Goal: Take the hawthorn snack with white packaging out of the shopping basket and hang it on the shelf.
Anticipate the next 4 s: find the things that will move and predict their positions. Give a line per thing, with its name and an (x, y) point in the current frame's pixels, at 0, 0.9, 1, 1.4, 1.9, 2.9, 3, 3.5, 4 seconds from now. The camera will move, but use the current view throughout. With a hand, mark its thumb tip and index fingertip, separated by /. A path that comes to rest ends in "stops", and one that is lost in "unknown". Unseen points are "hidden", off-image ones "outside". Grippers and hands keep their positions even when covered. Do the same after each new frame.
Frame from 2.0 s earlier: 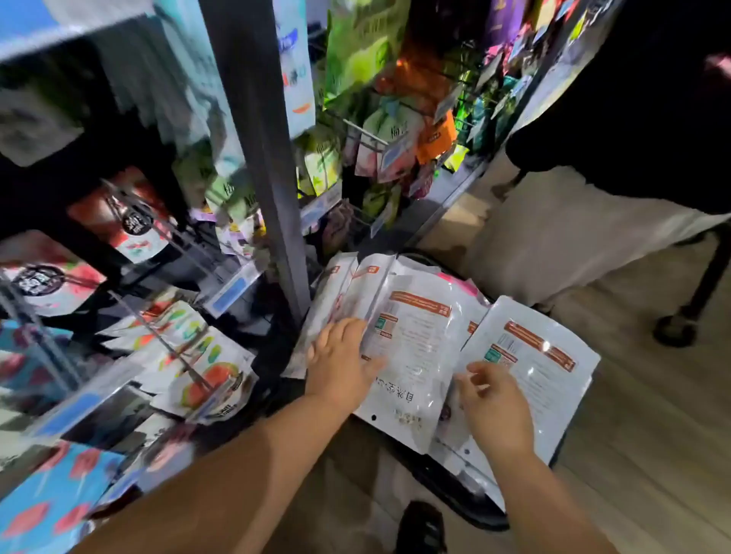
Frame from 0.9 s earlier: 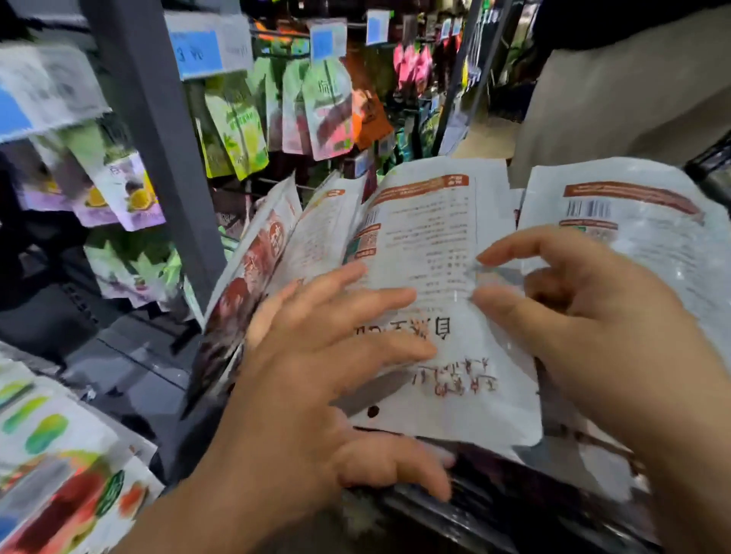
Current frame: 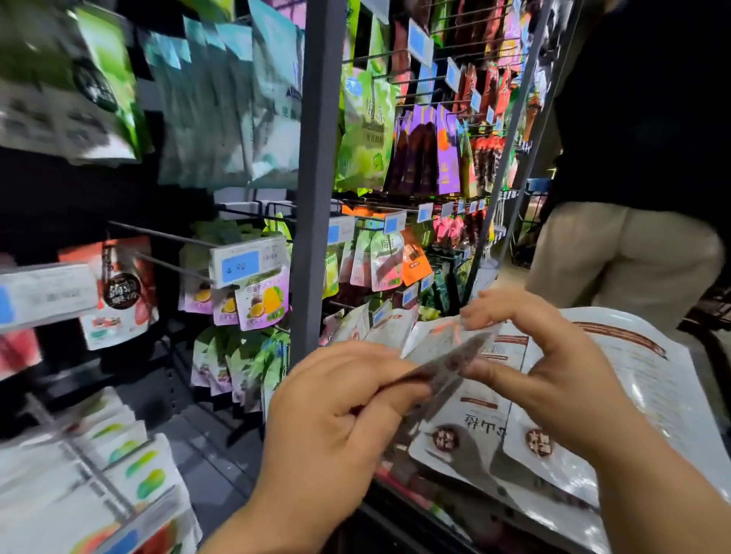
white hawthorn snack pouch: (440, 360) (451, 386) (473, 405) (497, 429) (506, 445) (329, 311) (315, 308) (211, 275) (174, 257)
white hawthorn snack pouch: (634, 383) (634, 383) (634, 383) (634, 423) (618, 415) (593, 347) (573, 345) (489, 304) (485, 260)
left hand: (425, 376)/(429, 339) (439, 480)/(399, 356) outside/(447, 420) outside/(481, 449) outside/(484, 458) (333, 404)/(340, 344) (324, 399)/(325, 336) (238, 368)/(240, 307) (194, 351)/(179, 279)
right hand: (447, 369)/(463, 326) (540, 304)/(534, 294) (547, 320)/(543, 309) outside/(725, 399) (691, 436)/outside (674, 357)/(686, 326) (652, 334)/(664, 326) (559, 259)/(553, 250) (565, 164)/(561, 185)

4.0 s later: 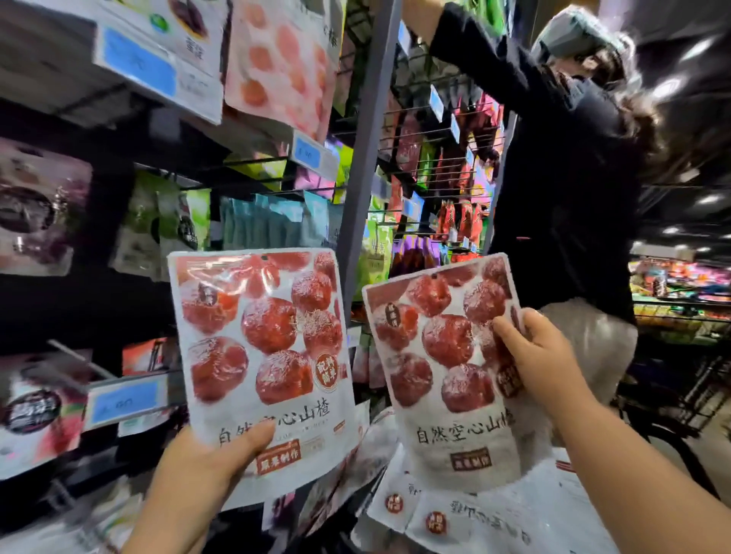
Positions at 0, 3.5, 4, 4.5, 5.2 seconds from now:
white hawthorn snack pouch: (455, 371) outside outside outside outside
right hand: (492, 318)/(492, 329) outside outside outside unknown

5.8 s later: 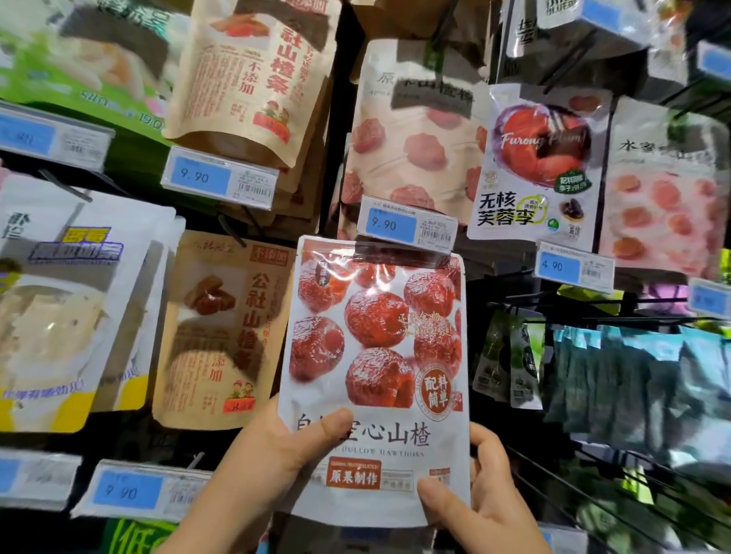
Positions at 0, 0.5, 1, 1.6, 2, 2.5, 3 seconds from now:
white hawthorn snack pouch: (377, 380) (390, 367) (384, 369) (357, 342) hidden hidden hidden
left hand: (359, 421)/(356, 386) (365, 404)/(364, 384) (365, 394)/(355, 380) (380, 422)/(352, 379) outside unknown
right hand: (406, 505)/(434, 422) (429, 482)/(449, 411) (421, 449)/(439, 406) (477, 488)/(483, 453) outside unknown

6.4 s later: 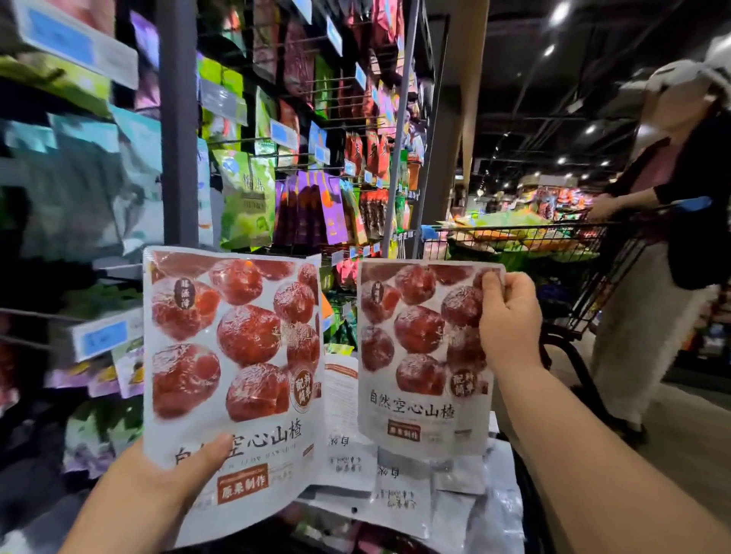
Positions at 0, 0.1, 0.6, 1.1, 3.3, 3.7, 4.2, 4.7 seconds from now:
white hawthorn snack pouch: (234, 388) (242, 391) (280, 395) (196, 382) hidden hidden hidden hidden
white hawthorn snack pouch: (426, 356) (417, 377) (423, 380) (387, 346) hidden hidden hidden hidden
left hand: (226, 456)/(208, 435) (242, 442)/(225, 419) (274, 446)/(270, 425) (199, 440)/(187, 415) unknown
right hand: (492, 271)/(488, 292) (482, 288)/(478, 309) (427, 405)/(458, 356) (400, 388)/(412, 364) unknown

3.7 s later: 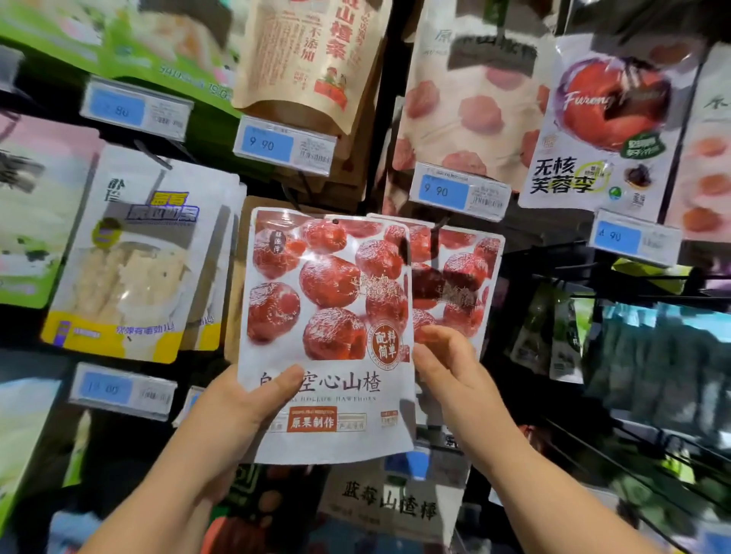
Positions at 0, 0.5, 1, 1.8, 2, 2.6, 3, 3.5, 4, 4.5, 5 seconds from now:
white hawthorn snack pouch: (329, 337) (408, 339) (417, 331) (398, 293) stops
left hand: (307, 373)/(310, 347) (397, 365)/(387, 338) (410, 348)/(393, 334) (511, 434)/(477, 377) (667, 553)/(632, 489) outside unknown
right hand: (407, 347)/(410, 328) (436, 390)/(483, 340) (452, 361)/(482, 331) (588, 497)/(599, 481) outside unknown

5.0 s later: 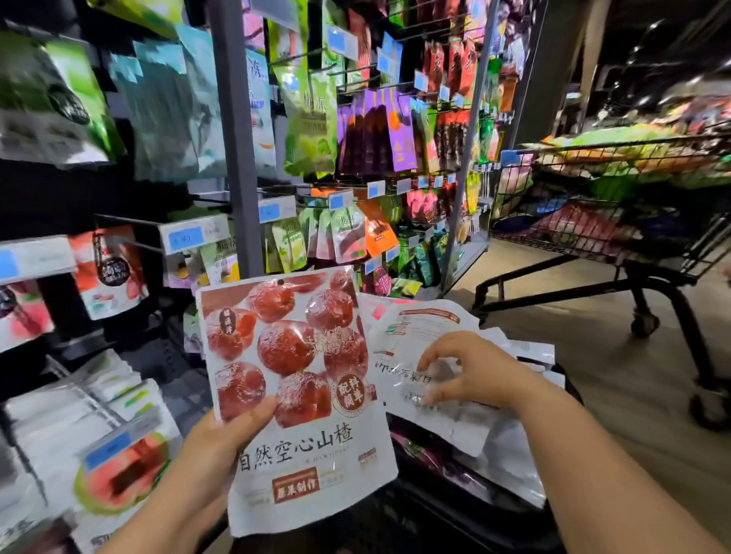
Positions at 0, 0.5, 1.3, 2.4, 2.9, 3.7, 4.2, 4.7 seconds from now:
white hawthorn snack pouch: (297, 394) (286, 420) (257, 413) (284, 360) (215, 337) outside hidden hidden
white hawthorn snack pouch: (432, 371) (415, 369) (402, 351) (400, 289) (361, 270) outside outside hidden
left hand: (293, 408)/(291, 388) (287, 429)/(277, 409) (251, 441)/(253, 408) (279, 366)/(273, 353) (212, 346)/(198, 344) outside unknown
right hand: (419, 401)/(417, 373) (435, 449)/(410, 387) (425, 383)/(430, 398) (402, 314)/(423, 288) (395, 265)/(396, 252) outside/(12, 256) outside outside

